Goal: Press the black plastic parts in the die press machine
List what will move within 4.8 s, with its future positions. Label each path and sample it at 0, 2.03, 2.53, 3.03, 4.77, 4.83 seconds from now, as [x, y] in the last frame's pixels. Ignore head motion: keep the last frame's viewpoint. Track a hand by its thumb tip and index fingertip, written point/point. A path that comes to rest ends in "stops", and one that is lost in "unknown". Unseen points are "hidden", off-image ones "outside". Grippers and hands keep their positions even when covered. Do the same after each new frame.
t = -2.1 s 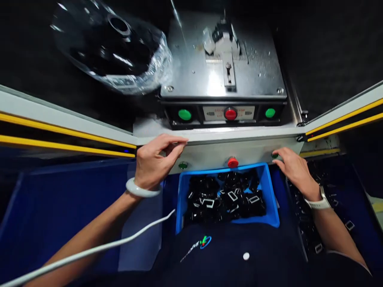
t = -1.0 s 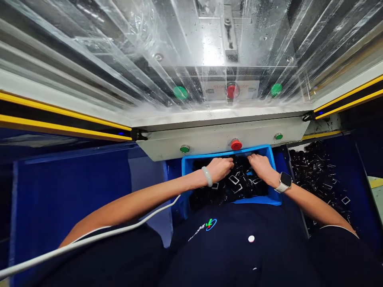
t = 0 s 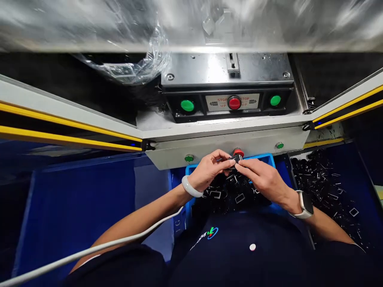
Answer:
black plastic housing: [235, 162] hidden hidden [220, 11] stops
right hand: [248, 171]/[236, 168] [278, 148]/[275, 145] [277, 146]/[275, 146] [281, 146]/[277, 145] [251, 167]/[252, 162] [247, 166]/[248, 162]

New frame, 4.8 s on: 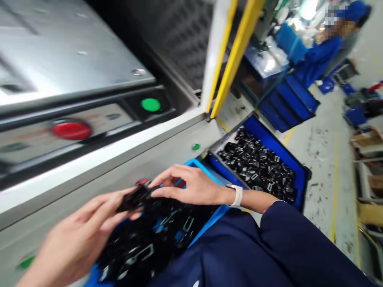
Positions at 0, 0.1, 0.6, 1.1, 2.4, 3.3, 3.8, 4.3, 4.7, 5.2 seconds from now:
black plastic housing: [135, 199] [135, 200] [112, 185] outside hidden hidden hidden hidden hidden hidden
black plastic housing: hidden hidden hidden hidden hidden hidden hidden [118, 229] [100, 230] [95, 222]
left hand: [127, 192]/[146, 189] [125, 189]/[140, 187] [94, 178]/[115, 179] unknown
right hand: [150, 195]/[150, 189] [143, 199]/[144, 192] [122, 177]/[130, 171] outside [197, 145]/[194, 145] [193, 180]/[190, 178] [194, 179]/[190, 182] [183, 190]/[179, 190] [187, 192]/[183, 191] [137, 213]/[115, 228]

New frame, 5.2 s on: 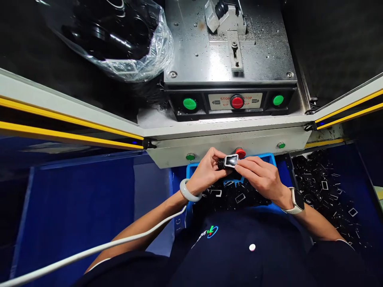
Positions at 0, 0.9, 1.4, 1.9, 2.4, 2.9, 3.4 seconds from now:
black plastic housing: [229, 162] [232, 145] [208, 36] outside [222, 12] hidden hidden
left hand: [233, 172]/[223, 159] [233, 142]/[228, 145] [206, 23]/[199, 30] outside [197, 152]/[196, 144] [202, 158]/[208, 151] [255, 199]/[253, 195]
right hand: [244, 172]/[232, 172] [245, 157]/[233, 158] outside [305, 143]/[305, 123] [283, 145]/[281, 144] [269, 155]/[265, 153] [242, 173]/[237, 171]

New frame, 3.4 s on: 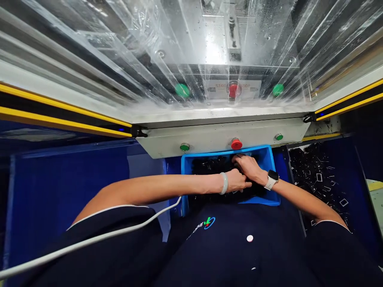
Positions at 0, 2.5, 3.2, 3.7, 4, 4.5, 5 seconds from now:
black plastic housing: hidden hidden hidden hidden hidden [242, 173] [237, 162]
left hand: [251, 190]/[249, 186] [211, 12]/outside [189, 149]/[184, 132] [216, 156]/[221, 157] [244, 182]/[245, 187] [239, 167]/[244, 168] [234, 152]/[239, 158]
right hand: [238, 165]/[234, 163] [290, 148]/[289, 138] [283, 136]/[283, 135] [264, 154]/[259, 154] [253, 163]/[248, 162] [256, 164]/[261, 165] [249, 161]/[249, 159]

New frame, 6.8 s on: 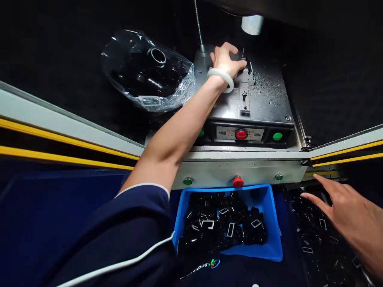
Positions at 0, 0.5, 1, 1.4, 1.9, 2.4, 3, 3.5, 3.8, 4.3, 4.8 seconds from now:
small dark plastic insert: hidden hidden hidden hidden [241, 200] [227, 186] hidden hidden hidden hidden hidden
black plastic housing: hidden hidden hidden hidden hidden hidden hidden hidden [251, 223] [242, 199] [219, 192]
left hand: [246, 59]/[239, 53] [194, 185]/[196, 174] [192, 182]/[195, 171] [193, 184]/[195, 171] [189, 182]/[194, 170] [189, 181]/[195, 168] [188, 181]/[197, 167] [189, 181]/[196, 170] [215, 187]/[221, 181] [239, 215]/[239, 192] [219, 197]/[215, 192]
right hand: [306, 195]/[309, 174] [279, 179]/[277, 177] [267, 191]/[260, 190] [253, 216]/[253, 220] [244, 206]/[246, 198] [230, 192]/[235, 183] [124, 28]/[141, 21] [271, 195]/[268, 190] [251, 226]/[249, 215] [242, 205]/[246, 200] [258, 219]/[251, 218]

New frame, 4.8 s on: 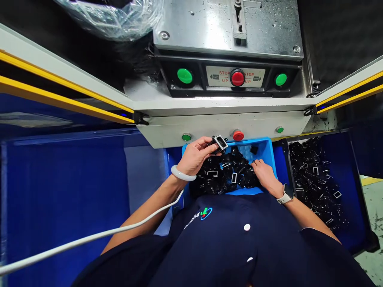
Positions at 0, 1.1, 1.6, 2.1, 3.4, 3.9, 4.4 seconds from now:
black plastic housing: [220, 143] [223, 118] outside outside hidden hidden hidden
left hand: [220, 145]/[216, 144] [227, 120]/[223, 115] outside outside [234, 165]/[238, 165] [234, 164]/[236, 165] [242, 152]/[237, 149]
right hand: [258, 169]/[252, 169] [231, 124]/[233, 124] outside [295, 136]/[298, 126] [250, 172]/[251, 172] [253, 168]/[253, 169] [256, 153]/[255, 151]

